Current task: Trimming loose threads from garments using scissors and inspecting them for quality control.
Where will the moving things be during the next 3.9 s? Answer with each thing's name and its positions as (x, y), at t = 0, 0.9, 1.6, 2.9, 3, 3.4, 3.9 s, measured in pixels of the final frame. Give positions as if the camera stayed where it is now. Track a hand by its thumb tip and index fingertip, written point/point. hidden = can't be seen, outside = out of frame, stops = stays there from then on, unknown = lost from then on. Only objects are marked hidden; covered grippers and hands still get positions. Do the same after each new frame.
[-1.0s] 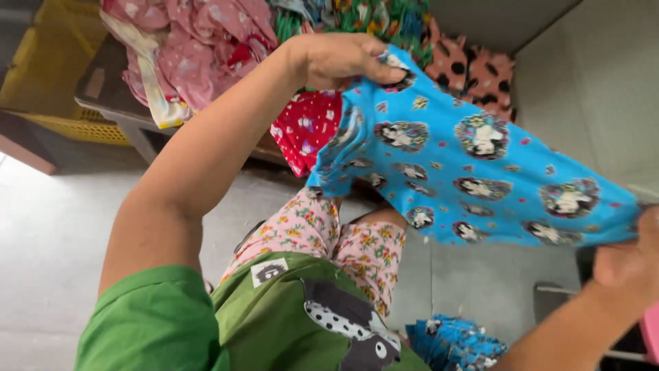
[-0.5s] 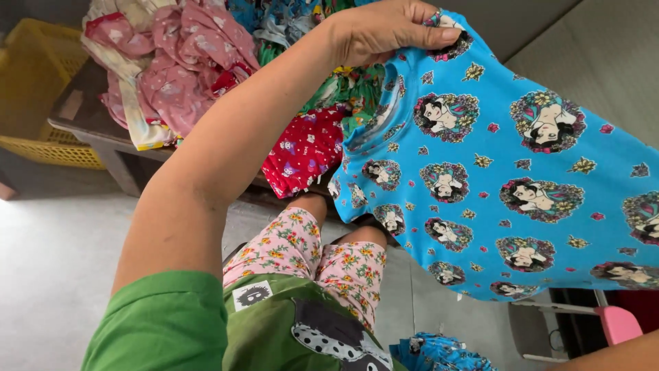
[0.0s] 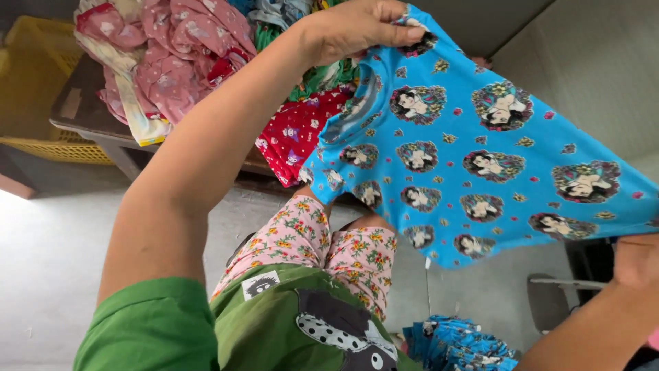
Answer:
blue cartoon-print shirt: (468, 160) (379, 223) (441, 196) (478, 188) (469, 186) (457, 200) (401, 241)
left hand: (421, 39)/(405, 46) (316, 209)/(309, 215) (347, 156)/(358, 158) (427, 130)/(434, 129) (424, 131)/(430, 132) (366, 146)/(372, 154) (331, 222)/(335, 236)
right hand: outside/(633, 176) (453, 271)/(452, 267) (545, 288)/(541, 283) (562, 246)/(560, 249) (557, 248)/(554, 250) (547, 285)/(544, 282) (449, 344)/(448, 349)

